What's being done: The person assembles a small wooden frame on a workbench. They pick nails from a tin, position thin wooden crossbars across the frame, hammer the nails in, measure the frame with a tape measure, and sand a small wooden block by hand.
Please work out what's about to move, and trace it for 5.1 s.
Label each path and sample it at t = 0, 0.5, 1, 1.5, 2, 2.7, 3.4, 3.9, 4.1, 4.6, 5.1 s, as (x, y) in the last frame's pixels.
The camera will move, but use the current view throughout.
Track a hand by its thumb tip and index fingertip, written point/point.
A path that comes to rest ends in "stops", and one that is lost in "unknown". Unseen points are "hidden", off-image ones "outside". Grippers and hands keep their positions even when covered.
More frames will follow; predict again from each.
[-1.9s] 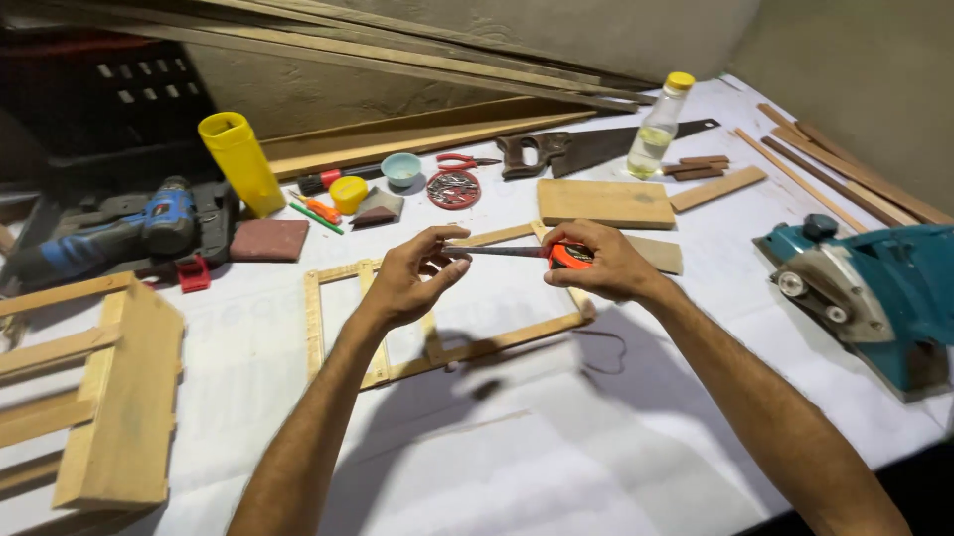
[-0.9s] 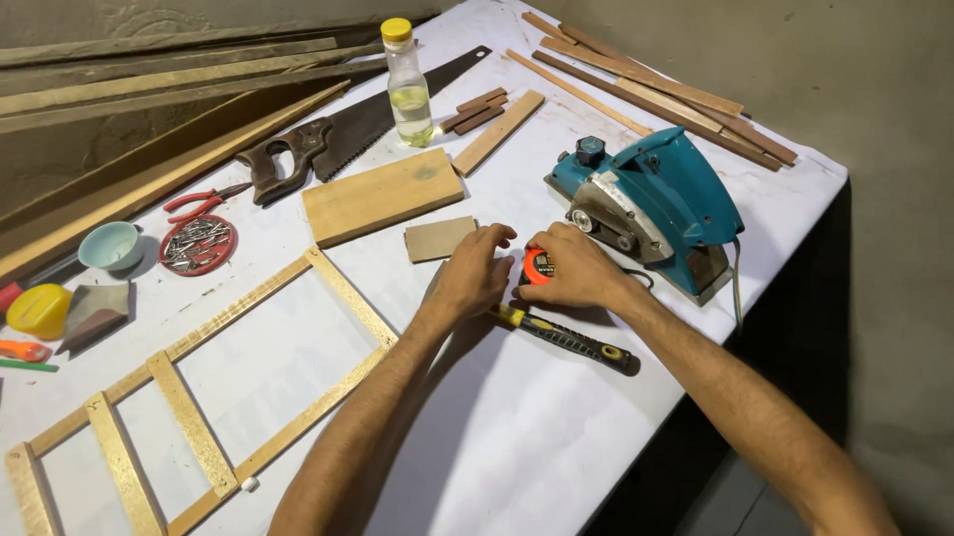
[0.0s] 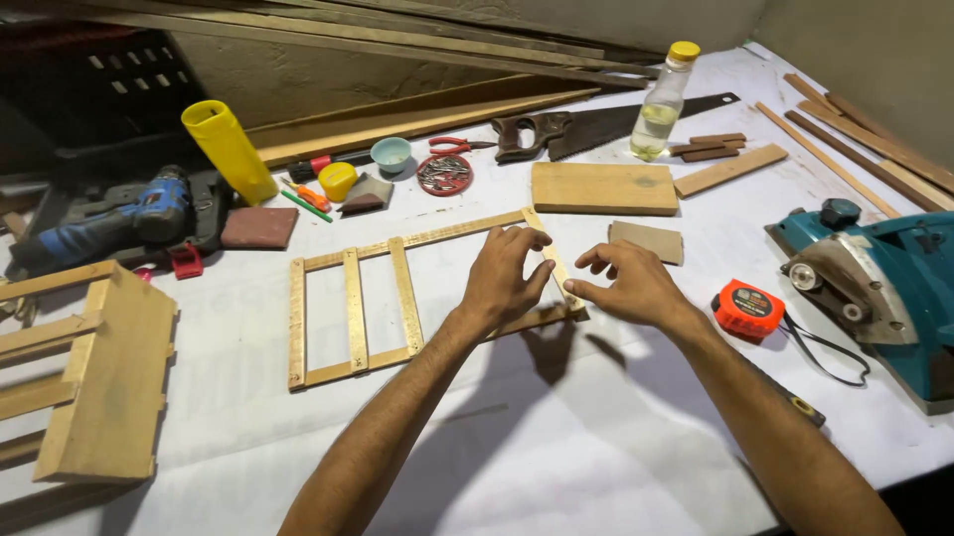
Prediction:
small metal nail: hidden hidden hidden hidden hidden hidden (438, 178) (438, 192) (438, 203) (465, 245) (423, 215)
left hand: (552, 268)/(545, 245) (454, 243)/(448, 229) (434, 209)/(427, 201) (410, 197)/(407, 193) (400, 192)/(397, 188) (394, 187)/(393, 186) (379, 219)/(373, 221) (389, 227)/(390, 225) (413, 213)/(412, 197) (457, 254)/(460, 244) (427, 216)/(424, 217)
right hand: (570, 288)/(584, 268) (493, 264)/(508, 249) (479, 225)/(489, 221) (463, 206)/(465, 205) (427, 184)/(432, 185) (434, 174)/(439, 178) (441, 178)/(445, 178) (442, 190)/(442, 189) (448, 210)/(445, 209) (475, 250)/(474, 251) (469, 231)/(463, 228)

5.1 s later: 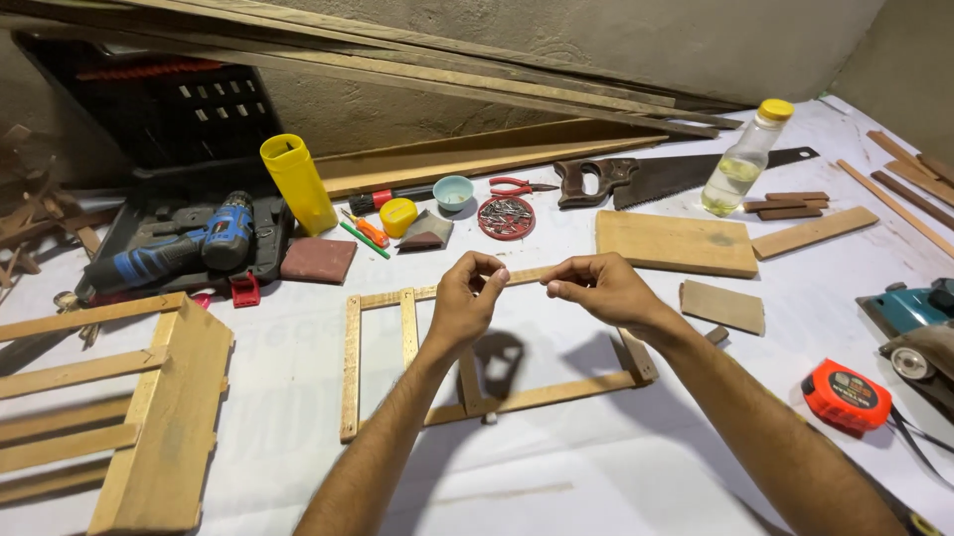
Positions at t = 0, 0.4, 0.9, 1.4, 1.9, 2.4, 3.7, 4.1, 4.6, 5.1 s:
hammer with yellow and black handle: (879, 496) (879, 496) (879, 496) (879, 496) (879, 496) (840, 464) (528, 306) (490, 301) stops
small metal nail: (504, 271) (493, 242) (480, 231) (498, 244) (591, 271) (708, 308) (417, 280) (429, 284) (445, 293) (440, 294)
left hand: (508, 273)/(504, 272) (495, 247)/(493, 246) (477, 235)/(477, 233) (498, 247)/(500, 247) (583, 273)/(584, 271) (707, 312)/(701, 302) (418, 286)/(415, 277) (426, 285)/(425, 282) (443, 291)/(442, 290) (437, 292)/(437, 288)
right hand: (550, 291)/(542, 285) (523, 260)/(521, 259) (504, 234)/(505, 231) (502, 243)/(497, 248) (603, 296)/(587, 278) (774, 405)/(772, 388) (490, 315)/(510, 288) (454, 336)/(485, 290) (454, 339)/(486, 295) (453, 339)/(488, 300)

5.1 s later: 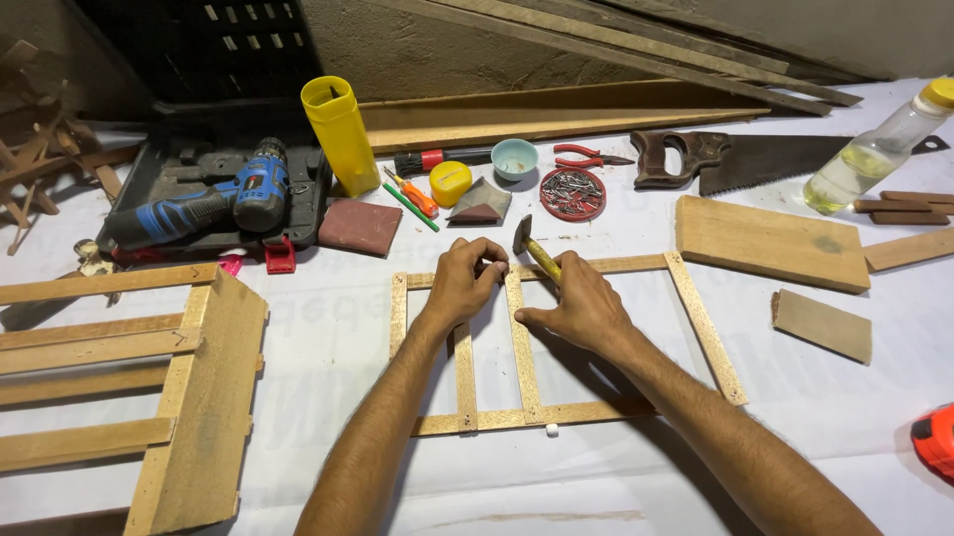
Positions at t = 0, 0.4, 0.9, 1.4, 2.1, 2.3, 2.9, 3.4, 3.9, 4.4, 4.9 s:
hammer with yellow and black handle: (569, 289) (569, 290) (581, 283) (587, 279) (577, 295) (579, 291) (581, 291) (590, 284) (588, 284) (627, 294) (827, 392)
left hand: (502, 265)/(502, 259) (505, 267)/(504, 262) (509, 271)/(498, 245) (509, 273)/(495, 245) (506, 272)/(495, 244) (509, 273)/(496, 246) (507, 272)/(495, 244) (519, 330)/(493, 277) (520, 331)/(494, 284) (514, 298)/(498, 259) (723, 330)/(722, 282)
right hand: (518, 320)/(559, 278) (519, 320)/(559, 279) (557, 274)/(562, 247) (564, 277)/(560, 249) (559, 293)/(553, 267) (556, 289)/(550, 264) (560, 289)/(557, 264) (567, 279)/(555, 240) (567, 284)/(551, 247) (600, 290)/(588, 255) (772, 359)/(778, 332)

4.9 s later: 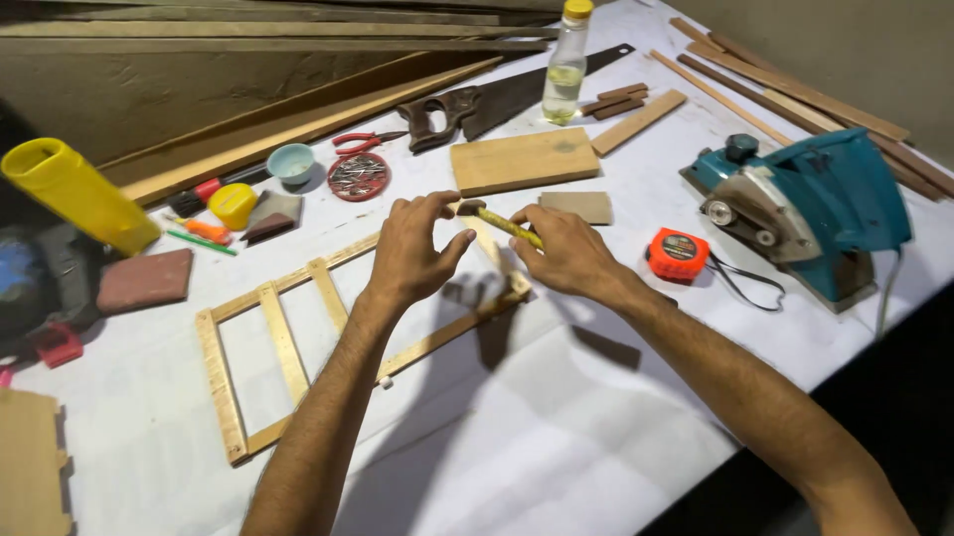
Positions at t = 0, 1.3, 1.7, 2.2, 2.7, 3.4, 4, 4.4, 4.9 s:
hammer with yellow and black handle: (558, 250) (650, 291) stops
folded sandpaper with tan backing: (577, 207) (581, 193) (579, 199) (440, 254) (353, 354) (342, 318) (340, 291) stops
left hand: (471, 235)/(456, 197) (565, 215)/(560, 170) (555, 205)/(555, 194) (419, 265)/(418, 245) (338, 377)/(344, 350) (325, 349)/(331, 326) (333, 331)/(330, 304) (325, 323)/(330, 297) (324, 319)/(329, 292)
right hand: (515, 242)/(516, 221) (594, 213)/(595, 176) (599, 204)/(601, 191) (460, 255)/(429, 240) (396, 353)/(352, 354) (378, 332)/(340, 319) (387, 307)/(348, 295) (374, 303)/(341, 280) (368, 299)/(338, 284)

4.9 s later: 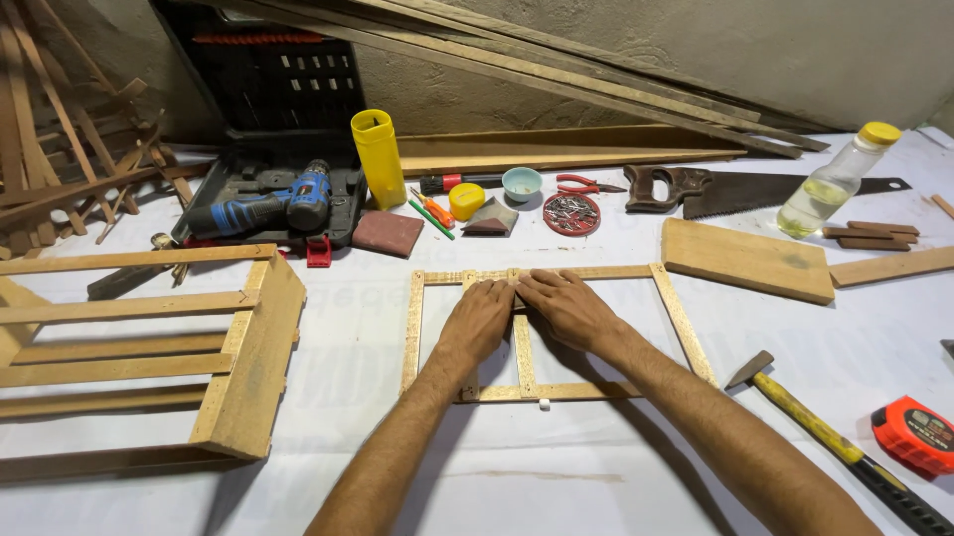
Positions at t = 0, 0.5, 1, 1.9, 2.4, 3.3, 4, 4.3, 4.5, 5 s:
folded sandpaper with tan backing: (519, 295) (530, 363) (516, 286) (520, 328) (513, 284) (519, 315) (521, 321) (523, 352) (518, 319) (519, 289)
left hand: (494, 309)/(506, 289) (503, 378)/(517, 348) (497, 303)/(504, 285) (500, 347)/(508, 320) (497, 299)/(503, 292) (495, 343)/(507, 318) (500, 347)/(510, 322) (493, 375)/(509, 348) (496, 345)/(504, 319) (494, 303)/(506, 295)
right hand: (537, 309)/(519, 285) (551, 386)/(531, 352) (536, 307)/(519, 282) (544, 353)/(520, 318) (542, 302)/(515, 277) (542, 339)/(521, 311) (545, 344)/(525, 316) (544, 380)/(528, 345) (541, 342)/(524, 314) (546, 306)/(521, 284)

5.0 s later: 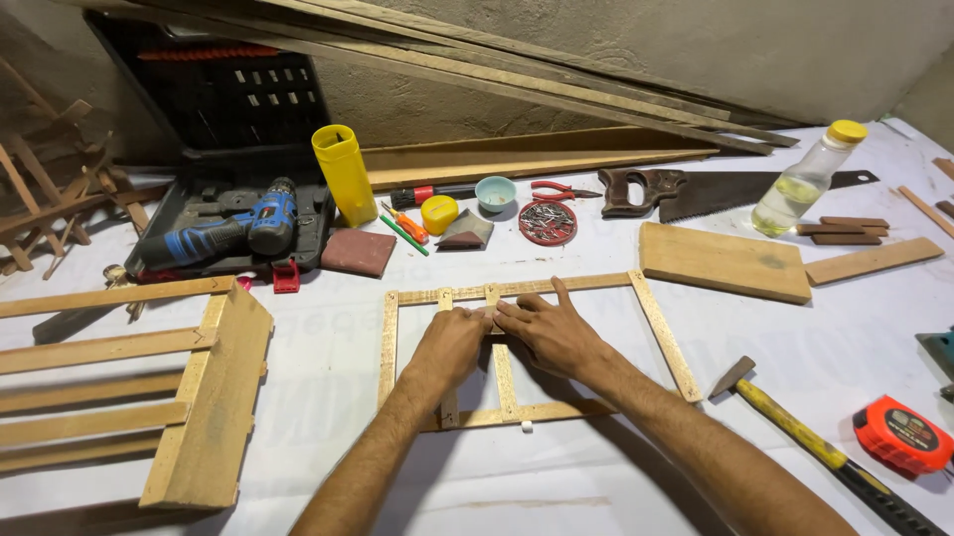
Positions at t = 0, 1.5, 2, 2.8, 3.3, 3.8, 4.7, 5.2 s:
folded sandpaper with tan backing: (493, 320) (496, 334) (505, 389) (507, 289) (601, 286) (563, 233) (575, 234) (557, 240)
left hand: (468, 337)/(481, 326) (466, 358)/(481, 341) (473, 416)/(492, 382) (491, 285)/(490, 280) (556, 266)/(556, 275) (580, 263)/(575, 244) (528, 247)/(538, 242) (527, 244)/(525, 241)
right hand: (523, 336)/(496, 315) (534, 367)/(499, 329) (537, 418)/(506, 382) (525, 293)/(518, 282) (655, 247)/(632, 280) (612, 277)/(601, 241) (638, 247)/(612, 223) (609, 261)/(588, 239)

